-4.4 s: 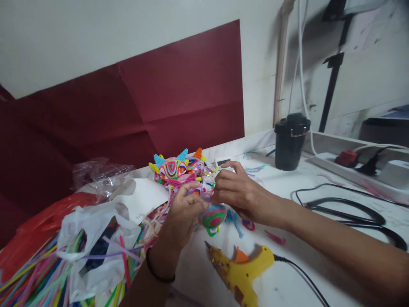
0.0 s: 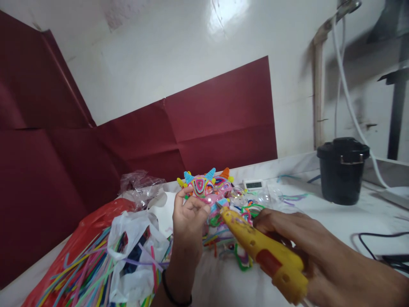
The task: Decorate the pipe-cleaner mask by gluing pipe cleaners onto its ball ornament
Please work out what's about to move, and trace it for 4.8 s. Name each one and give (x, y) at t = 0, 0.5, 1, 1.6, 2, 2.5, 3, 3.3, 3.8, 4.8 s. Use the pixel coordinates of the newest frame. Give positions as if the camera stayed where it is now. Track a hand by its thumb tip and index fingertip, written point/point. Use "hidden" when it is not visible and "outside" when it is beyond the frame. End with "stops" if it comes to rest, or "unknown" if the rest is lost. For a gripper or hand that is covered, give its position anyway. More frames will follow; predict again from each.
yellow hot glue gun: hidden hidden hidden (268, 245) (269, 242) (271, 234) (272, 239) (270, 242) (272, 238) (271, 243)

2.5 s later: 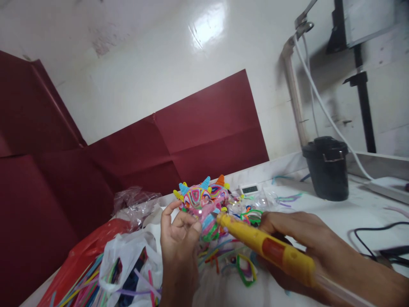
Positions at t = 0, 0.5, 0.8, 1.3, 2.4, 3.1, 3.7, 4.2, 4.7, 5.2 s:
yellow hot glue gun: (265, 246) (266, 251) (264, 255) (266, 250) (265, 255) (267, 251) (269, 249) (269, 249) (269, 250) (267, 246)
right hand: (269, 254)/(272, 260) (278, 262)/(276, 267) (276, 262)/(271, 267) (272, 260)/(276, 265) (274, 263)/(271, 266) unknown

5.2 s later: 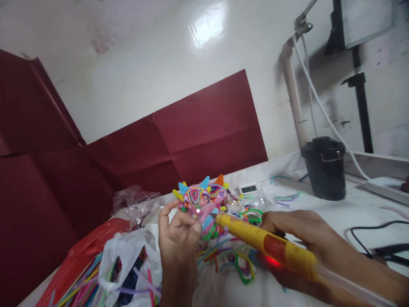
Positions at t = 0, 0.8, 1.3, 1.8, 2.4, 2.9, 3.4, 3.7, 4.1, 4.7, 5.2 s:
clear ball ornament with coiled pipe cleaners: (207, 219) (210, 218) (207, 219) (207, 221) (205, 221) (207, 219) (206, 222) (206, 222) (202, 221) (200, 221) (216, 226)
yellow hot glue gun: (266, 244) (266, 249) (267, 245) (267, 241) (268, 247) (268, 247) (267, 244) (267, 243) (265, 242) (272, 296) outside
left hand: (199, 219)/(177, 203) (202, 220)/(179, 203) (199, 221)/(177, 203) (198, 221)/(176, 204) (193, 220)/(175, 202) (197, 221)/(177, 202) (193, 222)/(174, 202) (194, 222)/(174, 203) (186, 218)/(170, 202) (188, 217)/(172, 204) (209, 223)/(193, 205)
right hand: (267, 257)/(275, 263) (272, 260)/(272, 265) (265, 255)/(275, 263) (265, 256)/(281, 260) (263, 250)/(275, 260) (266, 258)/(276, 262) (263, 252)/(277, 258) (266, 253)/(279, 256) (261, 246)/(272, 254) unknown

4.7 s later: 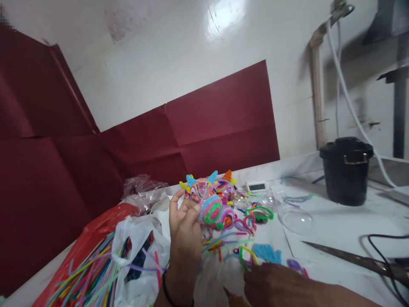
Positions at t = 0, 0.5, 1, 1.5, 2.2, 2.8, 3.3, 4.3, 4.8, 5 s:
clear ball ornament with coiled pipe cleaners: (210, 210) (226, 217) (246, 225) (245, 226) (247, 227) (248, 226) (248, 227) (250, 229) (251, 229) (254, 231)
yellow hot glue gun: (279, 289) outside stops
left hand: (199, 205)/(183, 192) (219, 213)/(203, 195) (243, 222)/(221, 199) (243, 223)/(222, 200) (242, 222)/(221, 199) (241, 222)/(220, 199) (240, 221)/(220, 199) (236, 221)/(220, 198) (234, 222)/(221, 201) (237, 221)/(225, 202)

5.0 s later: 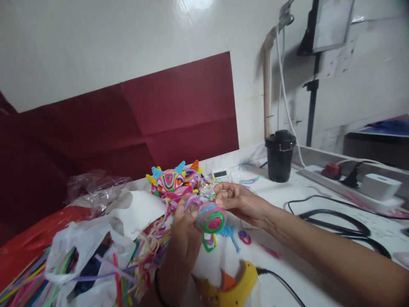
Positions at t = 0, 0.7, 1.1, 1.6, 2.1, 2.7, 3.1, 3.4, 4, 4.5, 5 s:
clear ball ornament with coiled pipe cleaners: (210, 217) (217, 230) (214, 231) (216, 232) (215, 232) (214, 231) (215, 232) (218, 233) (213, 230) (203, 220) (193, 217)
left hand: (197, 210)/(187, 193) (214, 220)/(208, 205) (213, 222)/(205, 205) (214, 223)/(206, 204) (217, 224)/(208, 206) (215, 222)/(205, 203) (215, 223)/(206, 204) (216, 222)/(209, 206) (209, 220)/(200, 202) (194, 210)/(188, 193) unknown
right hand: (216, 206)/(215, 192) (214, 220)/(216, 200) (212, 223)/(213, 205) (216, 225)/(214, 202) (219, 229)/(214, 205) (220, 225)/(214, 205) (220, 227)/(214, 204) (222, 225)/(217, 203) (215, 216)/(212, 208) (216, 224)/(206, 205) (206, 235)/(196, 200)

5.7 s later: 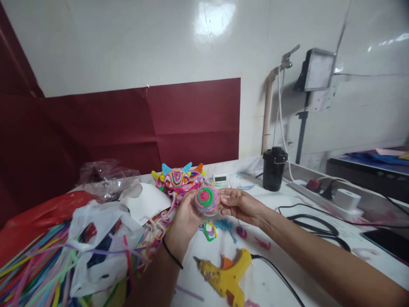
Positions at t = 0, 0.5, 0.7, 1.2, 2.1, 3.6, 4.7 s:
clear ball ornament with coiled pipe cleaners: (207, 201) (211, 201) (213, 202) (213, 200) (219, 200) (213, 197) (210, 199)
yellow hot glue gun: (225, 279) (225, 279) (225, 279) (225, 279) (225, 279) (228, 280) (247, 203)
left hand: (200, 190)/(203, 189) (202, 191)/(202, 188) (213, 198)/(211, 187) (223, 213)/(205, 181) (206, 189)/(214, 190) (207, 190)/(208, 187) (203, 190)/(201, 189)
right hand: (219, 200)/(213, 193) (223, 201)/(218, 196) (222, 203)/(219, 197) (226, 201)/(222, 194) (232, 203)/(224, 193) (251, 261)/(236, 250) (266, 204)/(251, 191)

